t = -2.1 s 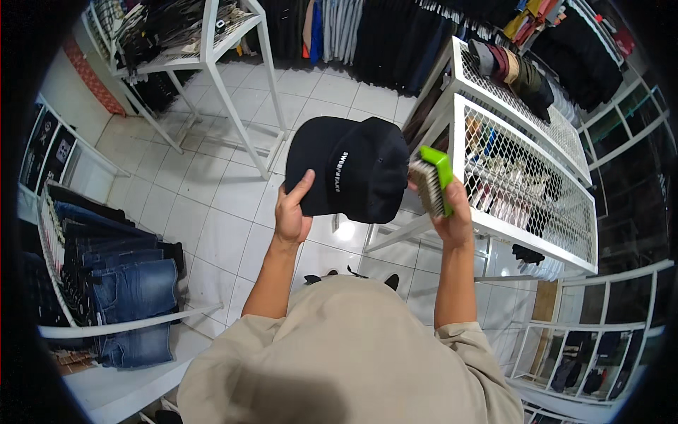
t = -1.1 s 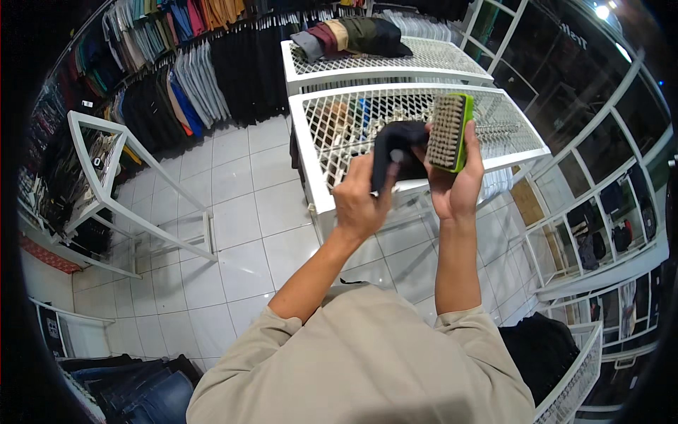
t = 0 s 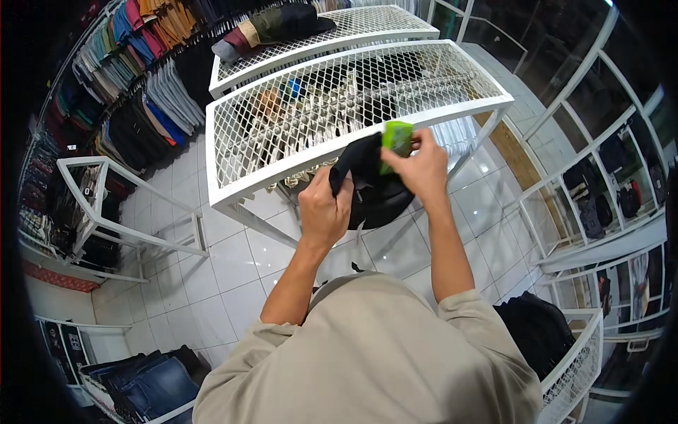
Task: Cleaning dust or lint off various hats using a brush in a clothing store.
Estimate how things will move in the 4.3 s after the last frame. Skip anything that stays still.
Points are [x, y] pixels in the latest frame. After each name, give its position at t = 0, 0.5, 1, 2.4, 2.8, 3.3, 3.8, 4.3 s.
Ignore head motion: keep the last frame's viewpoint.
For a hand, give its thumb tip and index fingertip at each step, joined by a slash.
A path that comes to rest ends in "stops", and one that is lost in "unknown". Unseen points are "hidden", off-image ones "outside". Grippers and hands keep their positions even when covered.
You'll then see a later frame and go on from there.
black cap with white lettering: [371, 185] [362, 194] [358, 170] [357, 204] [359, 229] [351, 191] [367, 235] [372, 241]
green scrub brush: [396, 144] [376, 160] [388, 166] [374, 155] [364, 178] [408, 177] [389, 192] [353, 183]
left hand: [349, 177]/[348, 172] [341, 186]/[339, 177] [332, 187]/[323, 175] [333, 210]/[337, 181] [332, 206]/[335, 181] [325, 197]/[325, 179] [340, 224]/[340, 208] [347, 210]/[348, 203]
right hand: [378, 154]/[405, 144] [371, 160]/[402, 150] [381, 169]/[401, 153] [357, 167]/[382, 151] [355, 175]/[379, 159] [413, 169]/[395, 160] [387, 196]/[376, 180] [354, 194]/[357, 155]

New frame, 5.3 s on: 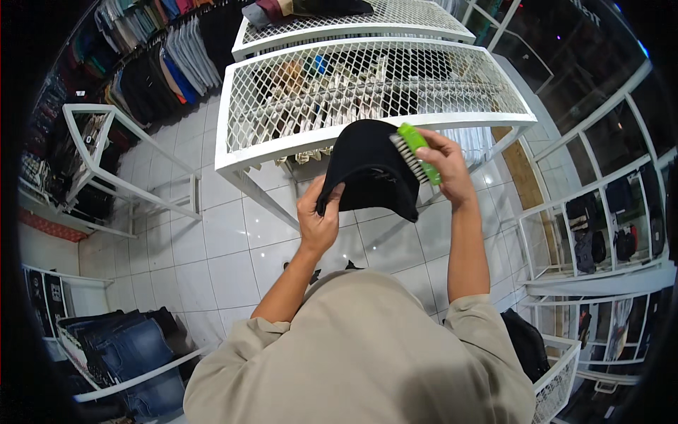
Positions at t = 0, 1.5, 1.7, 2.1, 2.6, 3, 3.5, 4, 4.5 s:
black cap with white lettering: [371, 170] [343, 184] [344, 197] [361, 176] [379, 206] [376, 217] [373, 221] [387, 197] [400, 204]
green scrub brush: [415, 153] [376, 146] [360, 165] [416, 139] [422, 182] [388, 169] [375, 174] [443, 153] [419, 178]
left hand: [339, 186]/[338, 172] [338, 180]/[345, 177] [342, 182]/[348, 179] [338, 176]/[343, 172] [353, 196]/[356, 178] [368, 206]/[369, 186] [365, 208]/[367, 190] [362, 202]/[362, 180] [372, 207]/[367, 184]
right hand: [418, 151]/[412, 130] [367, 161]/[387, 127] [363, 168]/[384, 133] [404, 150]/[426, 125] [420, 195]/[420, 155] [380, 188]/[392, 146] [375, 189]/[385, 150] [440, 156]/[448, 130] [413, 181]/[411, 154]

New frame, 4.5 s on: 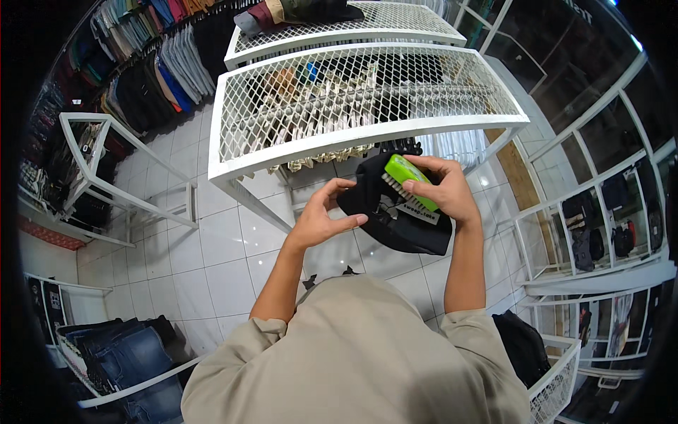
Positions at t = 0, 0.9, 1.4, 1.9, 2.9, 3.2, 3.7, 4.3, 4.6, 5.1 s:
black cap with white lettering: [392, 210] [383, 210] [380, 194] [378, 160] [376, 200] [365, 229] [368, 197] [346, 181] [315, 161] [262, 139]
green scrub brush: [410, 183] [411, 165] [417, 157] [419, 179] [404, 176] [366, 180] [404, 154] [382, 150] [371, 112] [337, 109]
left hand: [364, 214]/[359, 190] [362, 204]/[359, 204] [357, 206]/[360, 180] [348, 193]/[344, 175] [334, 182]/[354, 166] [350, 218]/[360, 195] [351, 217]/[357, 177] [322, 202]/[333, 182] [286, 184]/[298, 172] [260, 153]/[277, 132]
right hand: [404, 187]/[402, 160] [394, 172]/[421, 156] [402, 163]/[430, 151] [411, 185]/[420, 156] [399, 182]/[409, 159] [360, 188]/[383, 160] [389, 159]/[417, 147] [376, 160]/[394, 126] [364, 120]/[380, 105] [377, 93]/[369, 97]

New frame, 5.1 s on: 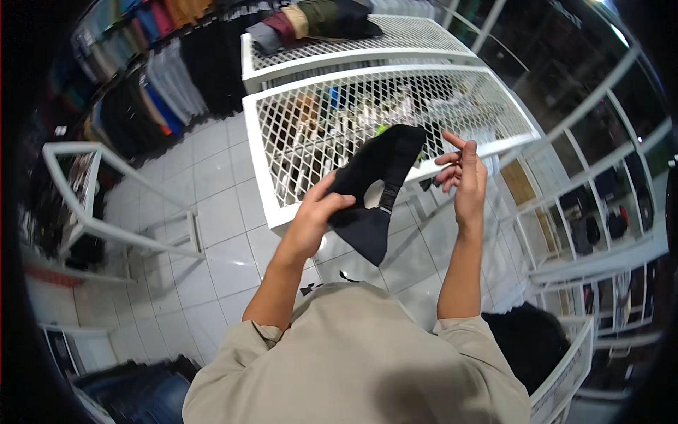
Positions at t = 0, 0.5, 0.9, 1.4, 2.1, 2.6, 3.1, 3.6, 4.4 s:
black cap with white lettering: [373, 191] [475, 280] [518, 353] outside outside outside stops
left hand: [351, 199]/[357, 172] [438, 292]/[469, 250] [484, 333]/[491, 332] [525, 411]/[532, 406] outside outside outside [420, 326]/[426, 312] [339, 88]/[338, 79]
right hand: [467, 141]/[444, 136] [508, 279]/[513, 281] [523, 390]/[533, 386] outside outside outside outside [438, 369]/[453, 359] [378, 75]/[378, 67]

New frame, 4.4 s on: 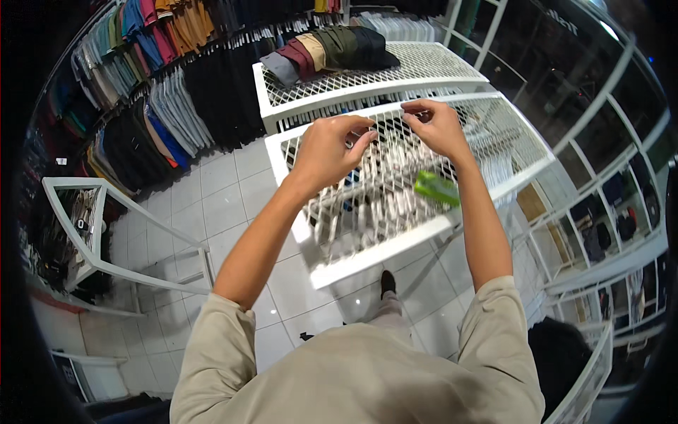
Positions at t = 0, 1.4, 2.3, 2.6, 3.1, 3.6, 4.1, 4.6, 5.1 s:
green scrub brush: [436, 189] [436, 189] [436, 189] [436, 189] [412, 189] [465, 245] [475, 306] [459, 309] [473, 326]
black cap with white lettering: [375, 50] [394, 32] [409, 254] [427, 260] [440, 270] [450, 308] [445, 350] [433, 354] [423, 361]
left hand: [374, 136]/[370, 125] [387, 35]/[377, 32] [445, 286]/[413, 284] [450, 297]/[433, 287] [454, 305]/[443, 293] [474, 315]/[459, 313] [463, 367]/[442, 359] [449, 370]/[429, 362] [447, 372]/[423, 367]
right hand: [407, 118]/[404, 108] [415, 54]/[411, 53] [435, 228]/[410, 217] [455, 237]/[437, 224] [421, 199]/[404, 171] [475, 271]/[457, 268] [481, 305]/[459, 299] [466, 314]/[450, 310] [474, 323]/[460, 314]

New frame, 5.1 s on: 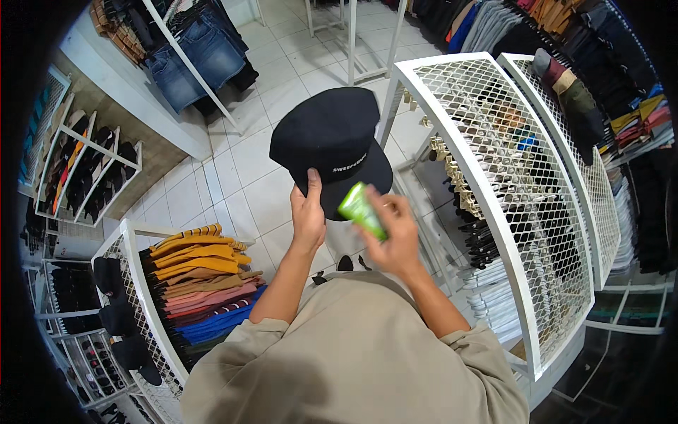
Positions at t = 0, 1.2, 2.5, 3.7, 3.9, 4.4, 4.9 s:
green scrub brush: [362, 211] [371, 199] [391, 184] [402, 178] [395, 196] [414, 188] [386, 198]
black cap with white lettering: [331, 148] [350, 148] [345, 156] [346, 147] [347, 155] [345, 162] [338, 166]
left hand: [313, 169]/[320, 157] [325, 169]/[340, 160] [339, 190]/[344, 184] [337, 187]/[343, 180] [334, 188]/[335, 179] [329, 181]/[335, 168] [307, 171]/[326, 166]
right hand: [364, 217]/[382, 177] [365, 207]/[385, 176] [382, 195]/[402, 169] [389, 190]/[412, 166] [388, 209]/[402, 178] [417, 187]/[416, 173] [384, 203]/[396, 170]

